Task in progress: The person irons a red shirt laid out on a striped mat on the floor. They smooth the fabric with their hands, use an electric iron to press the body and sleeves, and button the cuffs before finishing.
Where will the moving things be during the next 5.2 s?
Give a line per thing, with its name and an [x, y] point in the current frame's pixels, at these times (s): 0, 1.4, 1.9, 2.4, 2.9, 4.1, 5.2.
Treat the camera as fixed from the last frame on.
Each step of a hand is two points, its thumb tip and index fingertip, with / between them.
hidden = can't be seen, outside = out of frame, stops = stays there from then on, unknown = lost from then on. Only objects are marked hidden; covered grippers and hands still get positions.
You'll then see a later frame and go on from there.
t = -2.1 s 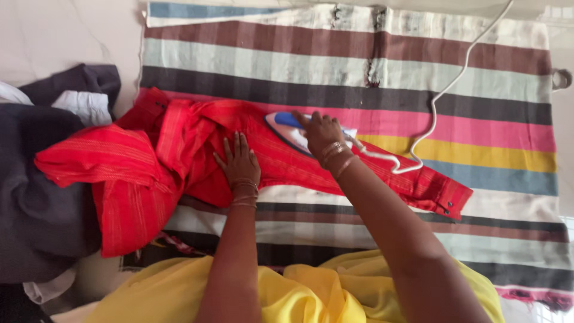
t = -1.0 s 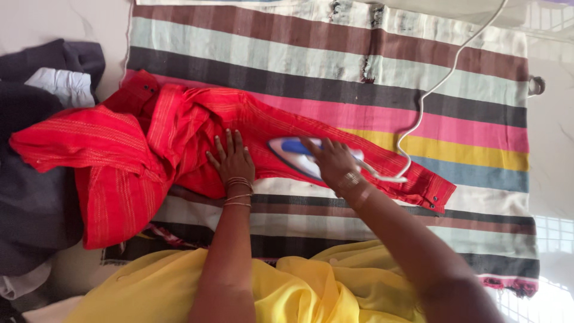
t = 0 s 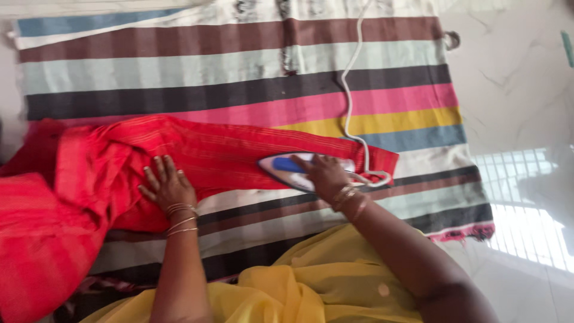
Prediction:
blue and white electric iron: [303, 171] [317, 144] [316, 147] [354, 146] [339, 139] [280, 151] [371, 74]
left hand: [180, 170]/[165, 155] [248, 144]/[230, 127] [217, 142]/[188, 133] [212, 149]/[181, 139] [213, 150]/[181, 140] [206, 170]/[184, 154] [204, 170]/[182, 153]
right hand: [311, 172]/[297, 151] [320, 150]/[305, 130] [322, 153]/[304, 132] [361, 146]/[343, 131] [346, 141]/[328, 124] [297, 149]/[275, 133] [373, 97]/[390, 78]

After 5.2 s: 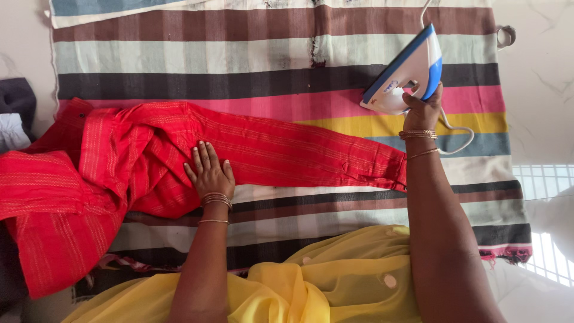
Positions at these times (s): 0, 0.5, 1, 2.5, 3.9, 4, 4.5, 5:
red striped shirt: [148, 172] [147, 171] [161, 167] [159, 194] [172, 188] [87, 172] [190, 143] [214, 127]
blue and white electric iron: [405, 74] [406, 88] [417, 94] stops
left hand: [226, 160]/[207, 143] [225, 161]/[205, 143] [284, 187]/[273, 163] [287, 205]/[289, 201] outside outside [299, 220]/[296, 208] [285, 191]/[271, 167]
right hand: [405, 98]/[426, 79] [400, 110]/[416, 89] [302, 158]/[310, 138] [332, 172]/[323, 165] [279, 146]/[276, 125] [260, 103]/[262, 70] [346, 147]/[342, 132] [307, 190]/[308, 166]

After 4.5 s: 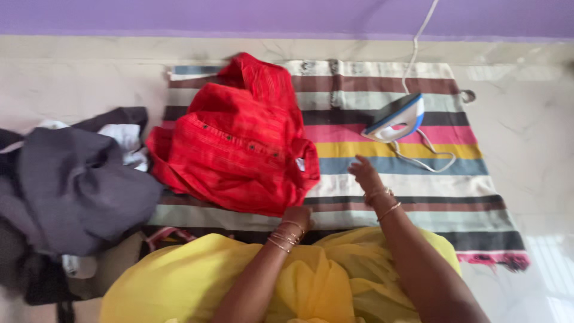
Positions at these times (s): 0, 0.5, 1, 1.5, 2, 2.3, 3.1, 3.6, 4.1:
red striped shirt: [238, 144] [254, 139] [279, 140] [264, 142] [256, 139] [255, 138] [259, 139] [265, 145] [266, 145]
left hand: [311, 218]/[309, 208] [301, 197]/[292, 175] [327, 210]/[324, 205] [316, 182]/[318, 175] [314, 180]/[316, 176] [315, 178]/[320, 171] [328, 178]/[322, 169] stops
right hand: [352, 162]/[350, 153] [319, 198]/[321, 178] [362, 190]/[359, 180] [330, 181]/[330, 173] [332, 181]/[327, 173] [329, 177]/[328, 171] [332, 175]/[330, 171] stops

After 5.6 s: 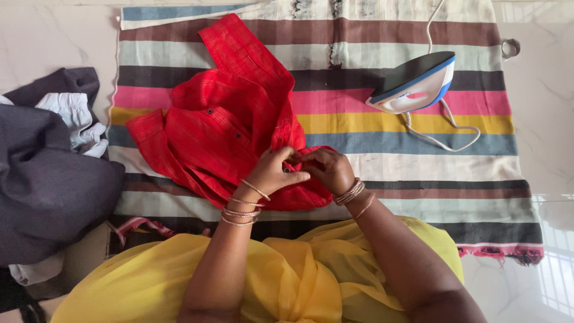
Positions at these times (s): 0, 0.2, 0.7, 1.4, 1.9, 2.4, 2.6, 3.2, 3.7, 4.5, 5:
red striped shirt: [231, 126] [231, 125] [229, 125] [229, 128] [232, 128] [226, 129] [238, 128] [256, 132] [198, 51] [239, 108] [234, 114]
left hand: [302, 172]/[295, 163] [296, 165]/[292, 161] [293, 155]/[285, 154] [284, 151]/[284, 153] [279, 149]/[279, 150] [222, 133]/[232, 149] [250, 163]/[277, 169] [213, 161]/[181, 171] outside [295, 175]/[296, 160] [298, 180]/[305, 168]
right hand: [305, 168]/[304, 159] [305, 169]/[302, 161] [300, 173]/[300, 166] [299, 167]/[299, 165] [295, 170]/[294, 169] [302, 209]/[299, 204] [306, 169]/[308, 146] [366, 130]/[350, 122] [393, 94]/[414, 77] [345, 136]/[344, 122] [347, 149]/[353, 132]

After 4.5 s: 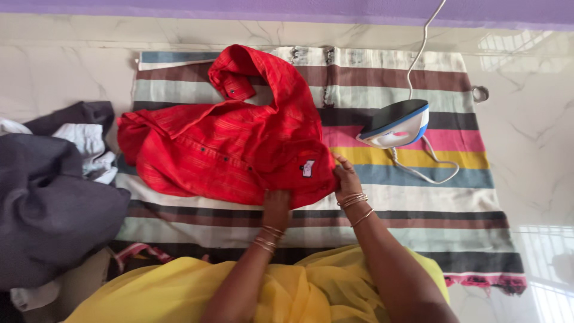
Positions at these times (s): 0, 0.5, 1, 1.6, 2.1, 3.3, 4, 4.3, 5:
red striped shirt: [238, 144] [232, 149] [209, 137] [215, 166] [212, 162] [205, 158] [219, 160] [222, 154] [225, 159]
left hand: [288, 205]/[290, 190] [291, 209]/[297, 197] [206, 177]/[206, 175] [303, 240]/[290, 230] [284, 148]/[284, 142] [172, 110]/[167, 115] [301, 103]/[301, 104] [322, 145]/[320, 126] [330, 158]/[320, 128]
right hand: [333, 168]/[332, 155] [337, 180]/[342, 164] [277, 116]/[275, 103] [320, 155]/[321, 153] [307, 146]/[306, 142] [268, 211]/[273, 199] [332, 194]/[344, 165] [325, 192]/[333, 161] [307, 209]/[325, 176]

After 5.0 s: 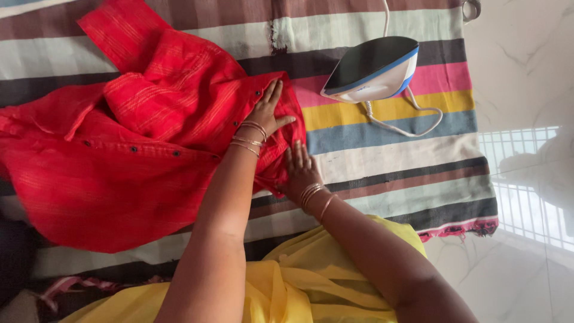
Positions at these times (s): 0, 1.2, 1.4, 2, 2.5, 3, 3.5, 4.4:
red striped shirt: [157, 139] [165, 142] [170, 144] [180, 144] [172, 149] [170, 142] [175, 142] [171, 146]
blue and white electric iron: [373, 71] [373, 71] [373, 71] [373, 71] [365, 75] [352, 114] [318, 152] [308, 153]
left hand: [293, 119]/[277, 80] [293, 143]/[282, 111] [304, 174]/[299, 147] [311, 199]/[307, 153] [313, 201]/[306, 155] [311, 192]/[297, 159] [304, 205]/[300, 194] [285, 218]/[280, 198]
right hand: [272, 184]/[289, 143] [314, 160]/[327, 142] [306, 164]/[309, 142] [353, 139]/[357, 134] [371, 94]/[386, 80] [364, 120]/[380, 103] [320, 142]/[331, 118] [311, 145]/[328, 117]

